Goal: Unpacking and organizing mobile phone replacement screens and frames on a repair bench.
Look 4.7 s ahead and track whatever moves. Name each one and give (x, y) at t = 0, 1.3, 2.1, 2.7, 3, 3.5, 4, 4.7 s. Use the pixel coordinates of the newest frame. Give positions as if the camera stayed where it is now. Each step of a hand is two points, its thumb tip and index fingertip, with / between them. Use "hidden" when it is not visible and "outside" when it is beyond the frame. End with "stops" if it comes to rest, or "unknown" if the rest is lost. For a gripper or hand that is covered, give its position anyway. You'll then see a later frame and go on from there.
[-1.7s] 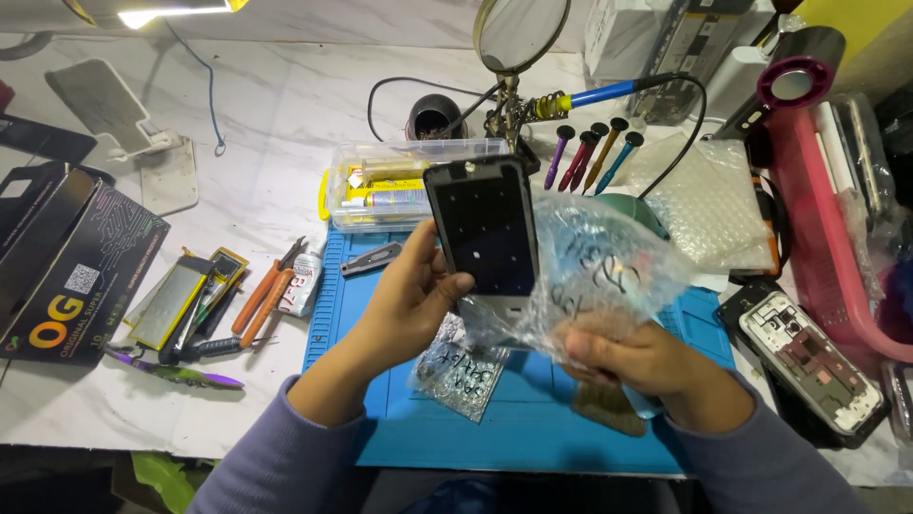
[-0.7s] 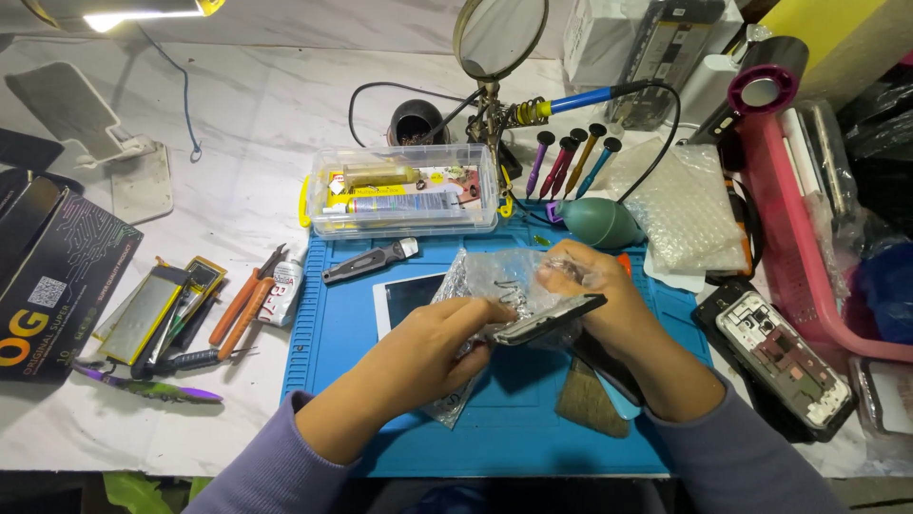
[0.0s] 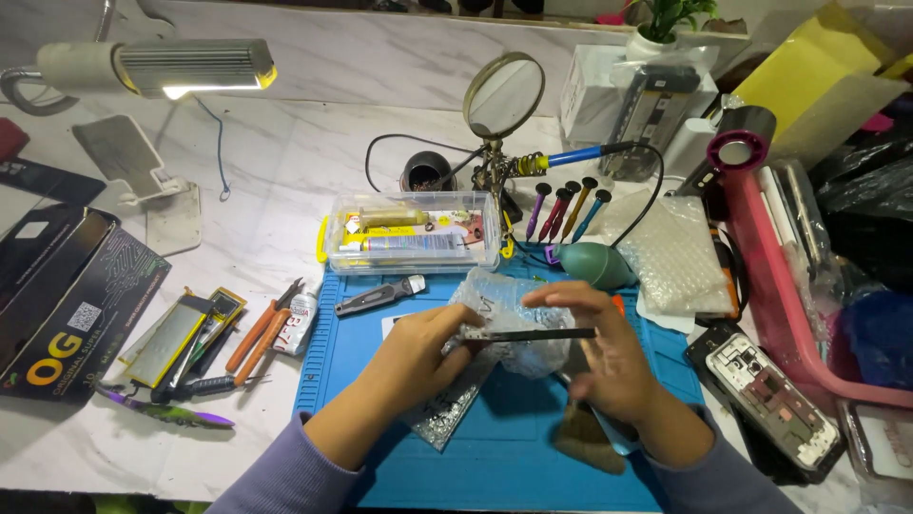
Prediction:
black and grey phone mid-frame plate: (532, 336) (866, 305) (747, 345) (644, 311) (671, 312) (759, 390) (719, 383) (719, 383)
crumpled clear bubble-wrap bag: (516, 317) (516, 351) (518, 287) (515, 284) (508, 280) (505, 281) (545, 345) (669, 230)
bubble-wrap sleeve marked SAM J4+: (449, 400) (449, 400) (449, 400) (449, 400) (449, 400) (449, 400) (449, 400) (462, 374)
left hand: (469, 346)/(479, 327) (470, 352)/(474, 355) (483, 336)/(488, 279) (480, 331)/(485, 276) (467, 327)/(468, 272) (461, 323)/(467, 273) (473, 348)/(505, 310) (471, 374)/(467, 284)
right hand: (572, 403)/(544, 300) outside (767, 277)/(684, 285) (701, 270)/(680, 260) (745, 281)/(741, 278) (785, 360)/(770, 344) (614, 347)/(612, 334) (680, 222)/(688, 193)

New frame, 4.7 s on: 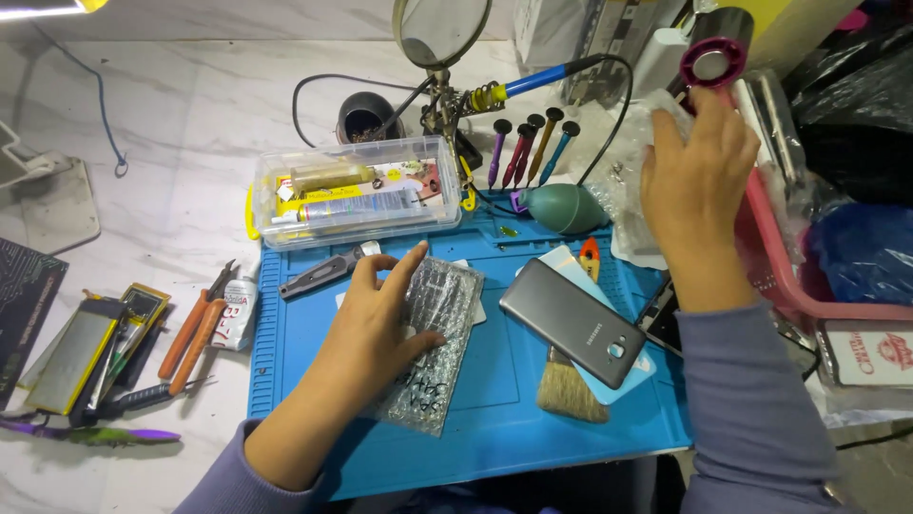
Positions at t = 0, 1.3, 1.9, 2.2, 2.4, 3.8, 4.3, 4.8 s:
crumpled clear bubble-wrap bag: (638, 160) (651, 182) stops
bubble-wrap sleeve marked SAM J4+: (428, 343) (383, 283) (373, 263) (396, 257) (329, 231) (729, 129) (653, 153) (724, 136)
thin metal phone bezel frame: (428, 346) (379, 283) (372, 263) (398, 259) (420, 257) (417, 333) (418, 335) (411, 337)
black Samsung battery: hidden hidden (400, 288) (426, 282) (450, 278) (455, 337) (457, 337) (451, 331)
left hand: (437, 343)/(421, 245) (281, 276)/(268, 271) (243, 260)/(243, 253) (268, 261)/(259, 263) (202, 247)/(198, 251) (434, 412)/(457, 323) (443, 379)/(454, 311) (436, 371)/(433, 327)
right hand: (650, 149)/(658, 115) (450, 330)/(440, 294) (452, 312)/(457, 297) (472, 287)/(474, 281) (495, 279)/(491, 260) (745, 164)/(761, 129) (665, 194)/(675, 151) (723, 176)/(747, 148)

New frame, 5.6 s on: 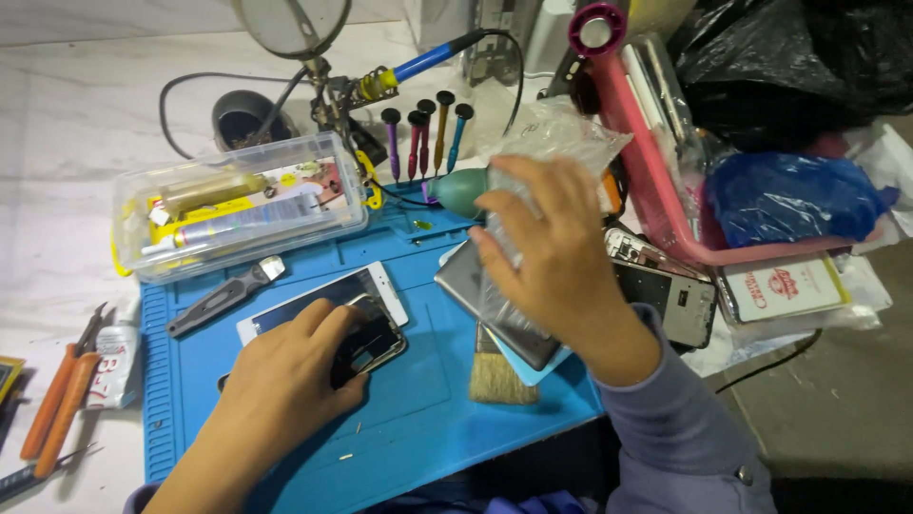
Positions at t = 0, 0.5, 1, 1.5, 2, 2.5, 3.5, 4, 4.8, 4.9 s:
bubble-wrap sleeve marked SAM J4+: (511, 250) (460, 332) (560, 98) (494, 85) (527, 95) stops
thin metal phone bezel frame: (325, 353) (331, 350) (326, 348) (319, 353) (319, 344) (319, 334) (230, 315) (231, 322) (260, 326) (258, 317)
black Samsung battery: (364, 343) (362, 341) (363, 337) (364, 339) (358, 332) (344, 318) (386, 262) (403, 261) (424, 349) (426, 350)
small black speaker module with silver square: (359, 360) (362, 360) (358, 358) (360, 363) (355, 355) (350, 348) (341, 332) stops
left hand: (358, 378)/(358, 323) (365, 382)/(349, 331) (358, 384)/(335, 340) (360, 390)/(338, 341) (354, 384)/(334, 335) (356, 350)/(314, 321) (133, 292)/(189, 216) (120, 287)/(210, 207) (189, 332)/(179, 211) (198, 333)/(162, 209)
right hand: (477, 224)/(488, 196) (462, 321)/(424, 256) (592, 102)/(579, 71) (497, 81)/(495, 77) (540, 76)/(534, 36) (392, 302)/(377, 248) (406, 264)/(427, 253) (436, 239)/(443, 213) (388, 318)/(387, 317) (390, 317)/(390, 315)

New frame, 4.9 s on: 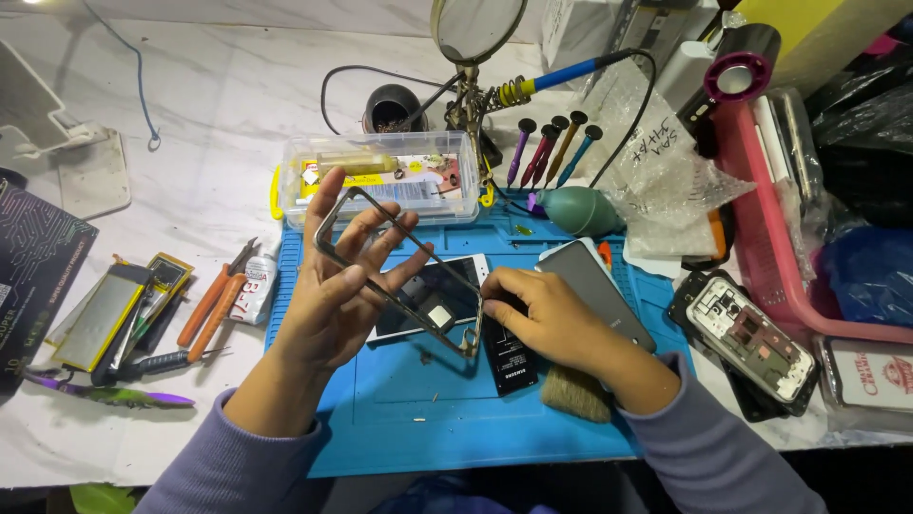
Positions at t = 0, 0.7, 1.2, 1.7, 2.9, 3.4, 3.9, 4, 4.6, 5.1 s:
thin metal phone bezel frame: (399, 274) (444, 240) (468, 288) (471, 302) (455, 295) (456, 293) (460, 287) (452, 292) (465, 304) (476, 282)
left hand: (364, 273)/(345, 172) (392, 266)/(350, 177) (409, 260)/(413, 231) (437, 281)/(440, 268) (423, 277)/(434, 258) (420, 272)/(438, 258) (420, 269)/(434, 251) (416, 273)/(427, 253) (410, 291)/(412, 278) (443, 357)/(462, 338)
right hand: (485, 307)/(484, 305) (541, 248)/(519, 241) (557, 237)/(542, 229) (545, 243)/(529, 234) (518, 265)/(515, 249) (528, 252)/(518, 240) (526, 256)/(517, 242) (523, 258)/(513, 245) (536, 250)/(527, 242) (530, 231)/(522, 224)

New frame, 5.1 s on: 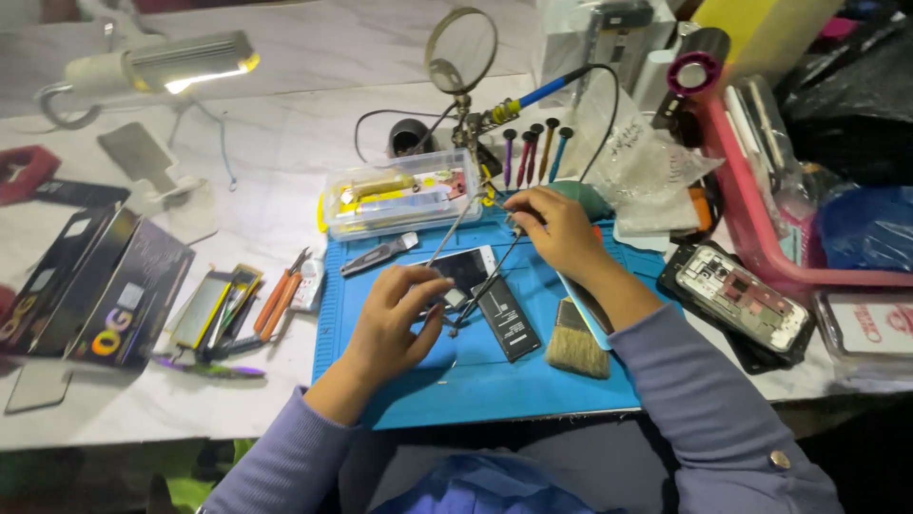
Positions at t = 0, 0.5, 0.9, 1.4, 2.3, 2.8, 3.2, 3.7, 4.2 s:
thin metal phone bezel frame: (474, 257) (461, 285) (462, 268) (465, 256) (467, 270) (463, 267) (470, 275) (468, 274) (470, 256)
left hand: (442, 303)/(453, 284) (432, 296)/(440, 286) (412, 282)/(419, 269) (408, 286)/(416, 272) (382, 259)/(387, 253) (397, 259)/(402, 254) (418, 276)/(424, 271) (418, 289)/(423, 281) (419, 282)/(426, 276)
right hand: (513, 210)/(506, 205) (502, 228)/(491, 224) (512, 224)/(501, 218) (517, 222)/(506, 217) (519, 226)/(510, 218) (518, 220)/(509, 215) (516, 220)/(508, 219) (519, 212)/(514, 209) (519, 215)/(512, 211)

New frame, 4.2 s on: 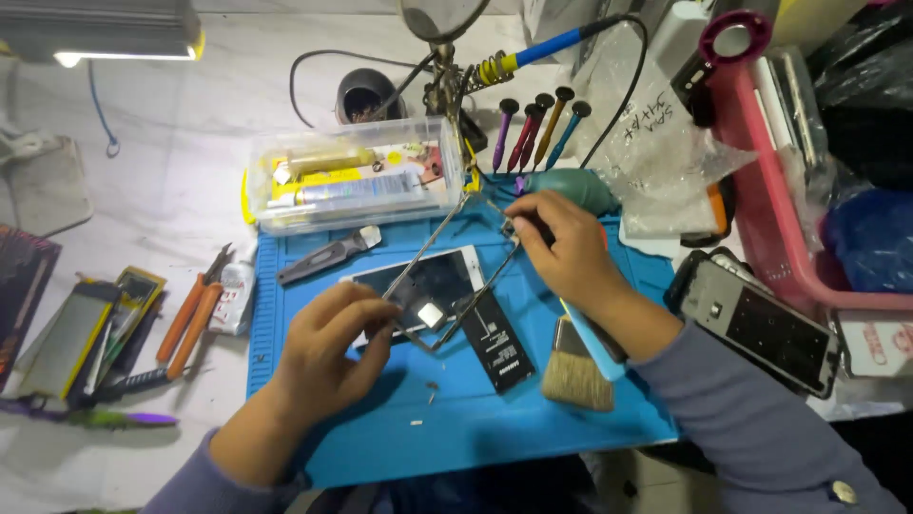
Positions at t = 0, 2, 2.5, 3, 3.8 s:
left hand: (391, 326)/(400, 319) (364, 498)/(374, 486) (371, 495)/(383, 487) (386, 507)/(391, 500) (365, 484)/(364, 481)

